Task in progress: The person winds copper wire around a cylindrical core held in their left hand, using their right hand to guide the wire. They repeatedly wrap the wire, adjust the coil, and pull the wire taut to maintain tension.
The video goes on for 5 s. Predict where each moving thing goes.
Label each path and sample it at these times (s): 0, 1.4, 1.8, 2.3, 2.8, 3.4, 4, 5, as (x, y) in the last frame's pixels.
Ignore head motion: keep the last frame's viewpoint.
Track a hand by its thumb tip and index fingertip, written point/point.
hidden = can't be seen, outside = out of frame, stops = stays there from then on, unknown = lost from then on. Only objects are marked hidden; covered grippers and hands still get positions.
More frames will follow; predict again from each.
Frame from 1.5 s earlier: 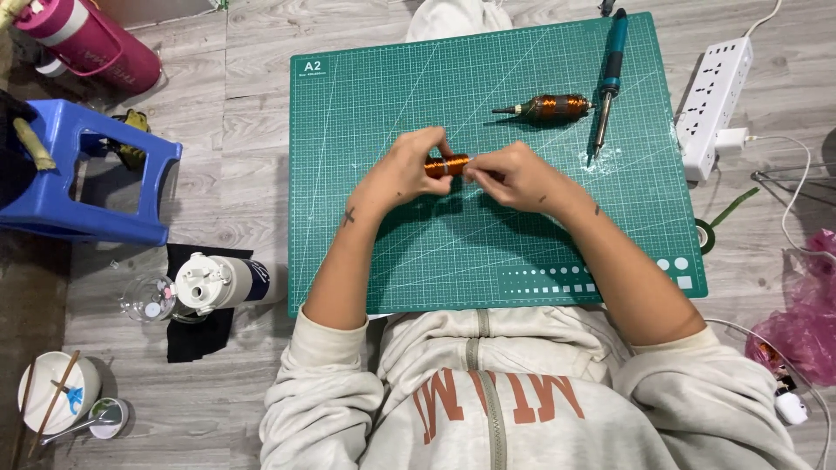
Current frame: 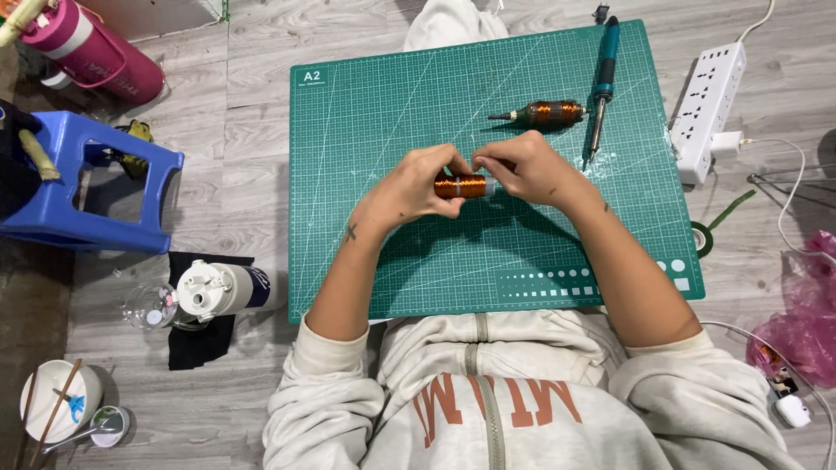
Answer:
grey tube wound with copper wire: (461, 187) (443, 189) (426, 163) (449, 190) (432, 178) (426, 165) (429, 163) (434, 163)
left hand: (460, 202)/(464, 173) (443, 205)/(448, 179) (428, 177)/(424, 150) (449, 209)/(454, 179) (434, 193)/(434, 170) (427, 178)/(425, 155) (430, 176)/(431, 152) (442, 180)/(424, 155)
right hand: (484, 157)/(478, 169) (470, 162)/(464, 173) (458, 187)/(470, 200) (471, 172)/(469, 183) (468, 172)/(459, 187) (458, 190)/(461, 202) (462, 188)/(462, 193) (459, 191)/(466, 201)

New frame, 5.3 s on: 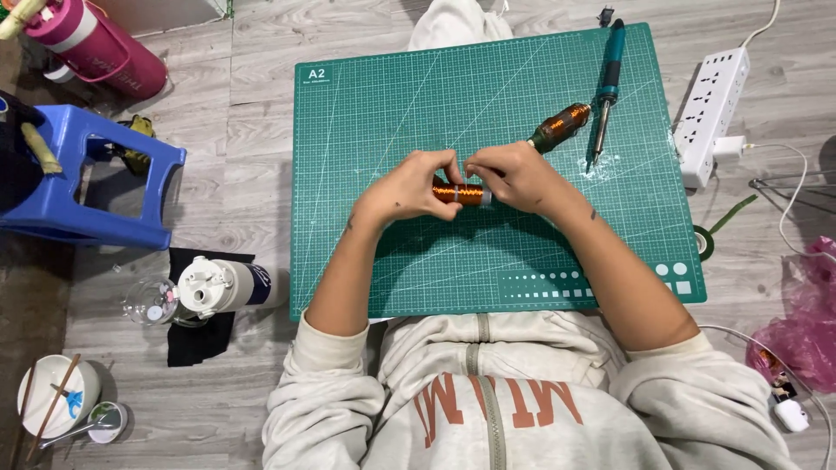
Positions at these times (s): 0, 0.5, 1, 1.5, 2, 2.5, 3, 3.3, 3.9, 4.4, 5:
grey tube wound with copper wire: (458, 195) (436, 162) (448, 173) (456, 197) (437, 167) (445, 173) (448, 196) (439, 166) (460, 192) (455, 173) (451, 169)
motor armature with copper windings: (558, 128) (558, 128) (558, 128) (558, 128) (558, 128) (558, 128) (558, 128) (558, 128) (558, 128) (558, 128) (553, 151)
left hand: (454, 211)/(457, 186) (439, 178)/(427, 154) (451, 190)/(445, 162) (453, 215)/(453, 190) (440, 180)/(431, 160) (444, 186)/(445, 162) (447, 209)/(449, 187) (440, 179)/(440, 155) (458, 209)/(461, 182) (460, 189)/(462, 162) (456, 186)/(460, 161)
right hand: (475, 164)/(473, 178) (459, 195)/(457, 209) (469, 182)/(467, 194) (476, 163)/(474, 179) (463, 191)/(457, 202) (464, 188)/(470, 195) (468, 170)/(464, 180) (464, 184)/(470, 188) (474, 166)/(477, 180) (492, 167)/(476, 171) (581, 137)/(543, 128)

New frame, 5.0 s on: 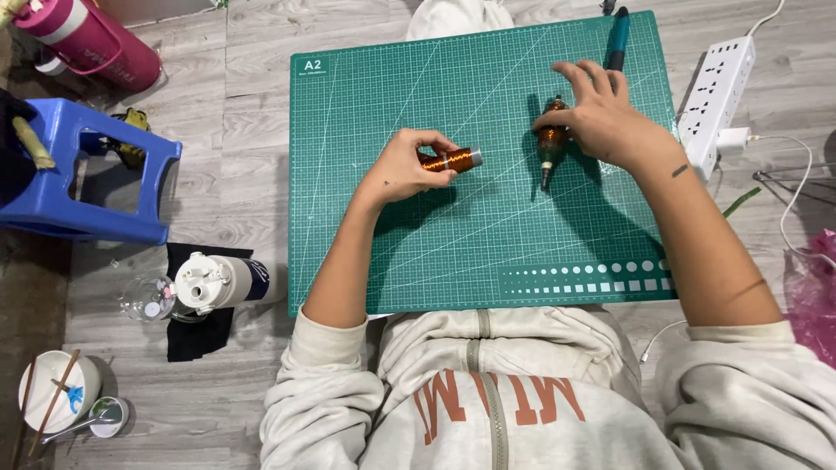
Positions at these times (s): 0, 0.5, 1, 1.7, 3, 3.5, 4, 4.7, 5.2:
grey tube wound with copper wire: (448, 162) (396, 129) (263, 97) (271, 104) (447, 172) (437, 159) (444, 183) (423, 154) (441, 188)
motor armature with copper windings: (551, 141) (549, 118) (546, 109) (545, 108) (552, 109) stops
left hand: (453, 179)/(457, 153) (400, 144)/(403, 114) (277, 112)/(261, 85) (285, 118)/(267, 91) (457, 188)/(444, 162) (440, 175)/(436, 146) (443, 199)/(444, 176) (433, 168)/(421, 144) (439, 208)/(444, 178)
right hand: (581, 127)/(543, 119) (566, 127)/(560, 101) (558, 119)/(558, 96) (556, 122)/(554, 95) (469, 160)/(464, 165) (464, 171)/(454, 177) (458, 158)/(454, 165) (450, 184)/(456, 191) (461, 161)/(450, 167)

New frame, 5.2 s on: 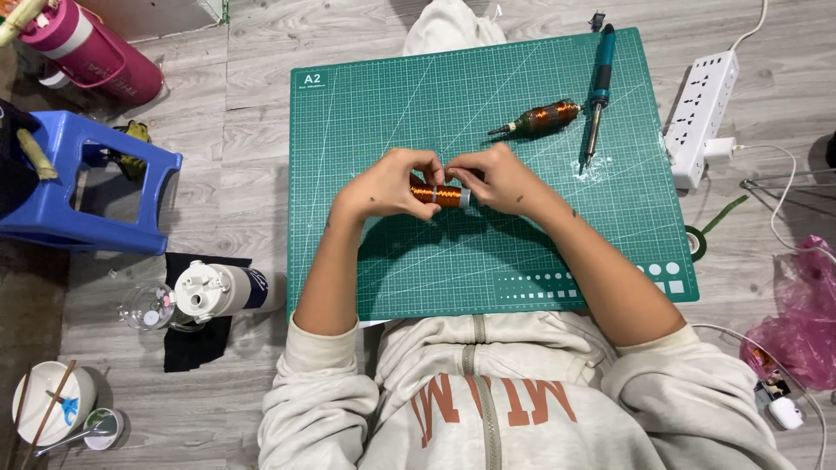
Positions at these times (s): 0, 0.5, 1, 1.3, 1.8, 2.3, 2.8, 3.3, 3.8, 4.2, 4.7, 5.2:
grey tube wound with copper wire: (438, 195) (410, 136) (349, 90) (343, 90) (364, 106) (436, 149) (418, 144) (443, 167) (425, 121) (408, 112) (392, 109) (368, 103)
left hand: (435, 214)/(440, 185) (414, 151)/(415, 127) (359, 103)/(351, 88) (352, 100)/(345, 91) (371, 114)/(362, 97) (446, 165)/(442, 138) (427, 155)/(417, 134) (448, 187)/(451, 145) (431, 132)/(432, 119) (420, 119)/(415, 104) (408, 118)/(395, 95) (382, 108)/(372, 94)
right hand: (456, 169)/(446, 175) (461, 151)/(438, 145) (460, 160)/(448, 136) (461, 168)/(454, 169) (485, 148)/(471, 75) (455, 170)/(440, 153) (458, 169)/(448, 166) (477, 163)/(460, 163) (501, 109)/(454, 117) (484, 123)/(473, 118) (498, 107)/(491, 110) (533, 85)/(527, 84)

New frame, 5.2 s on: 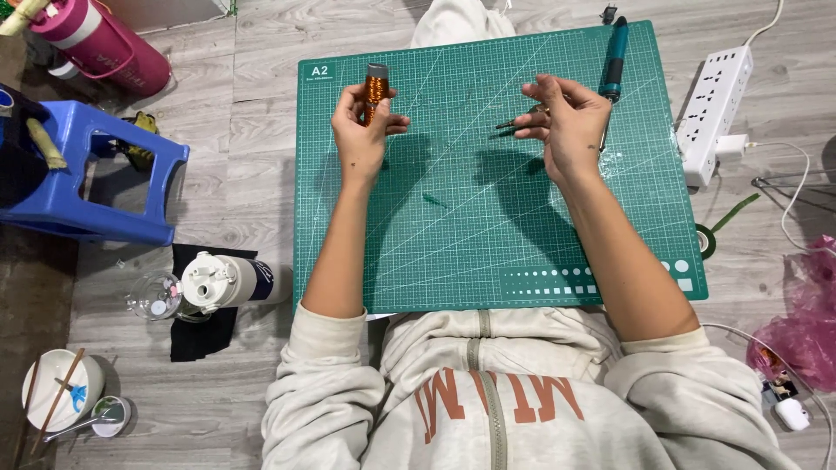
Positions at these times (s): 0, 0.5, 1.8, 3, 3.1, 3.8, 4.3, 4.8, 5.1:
grey tube wound with copper wire: (375, 94) (352, 90) (350, 87) (441, 141) (444, 152) (460, 152) (462, 135) (440, 122) (415, 106)
left hand: (389, 99)/(379, 85) (364, 92)/(354, 83) (369, 92)/(354, 81) (449, 158)/(442, 131) (450, 168)/(448, 141) (466, 170)/(462, 129) (469, 149)/(462, 123) (446, 135)/(442, 109) (418, 117)/(412, 99)
right hand: (544, 76)/(537, 76) (572, 68)/(573, 71) (663, 66)/(658, 38) (471, 148)/(471, 145) (472, 146)/(471, 145) (483, 144)/(473, 135) (470, 147)/(475, 135) (469, 142)/(461, 129) (470, 151)/(461, 144)

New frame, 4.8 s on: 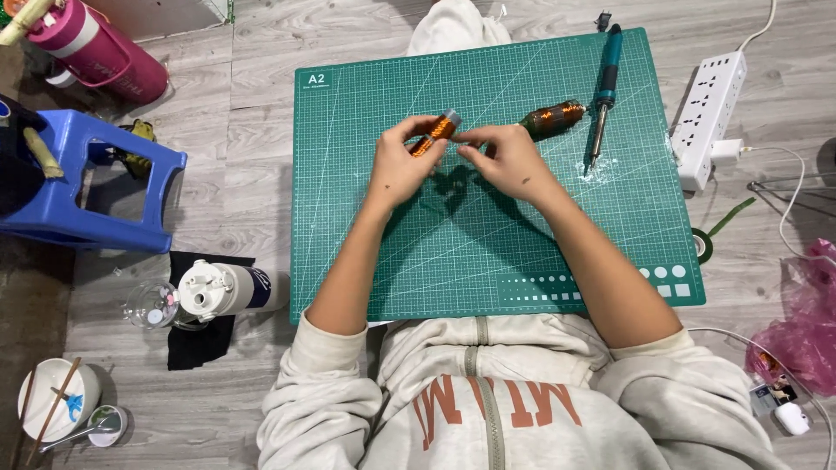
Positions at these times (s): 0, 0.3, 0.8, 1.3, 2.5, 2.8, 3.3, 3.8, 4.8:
grey tube wound with copper wire: (435, 134) (410, 119) (386, 135) (391, 138) (369, 164) stops
left hand: (443, 144)/(439, 118) (414, 126)/(408, 108) (389, 143)/(379, 127) (393, 152)/(383, 133) (457, 147)/(458, 135) (443, 133)/(438, 126) (445, 131)/(436, 120) (448, 130)/(433, 129) (437, 124)/(439, 115)
right hand: (465, 150)/(458, 138) (466, 159)/(457, 152) (459, 173)/(454, 170) (485, 156)/(474, 139) (508, 160)/(497, 131) (507, 151)/(510, 154) (527, 120)/(512, 61) (524, 122)/(529, 50) (617, 59)/(596, 23)

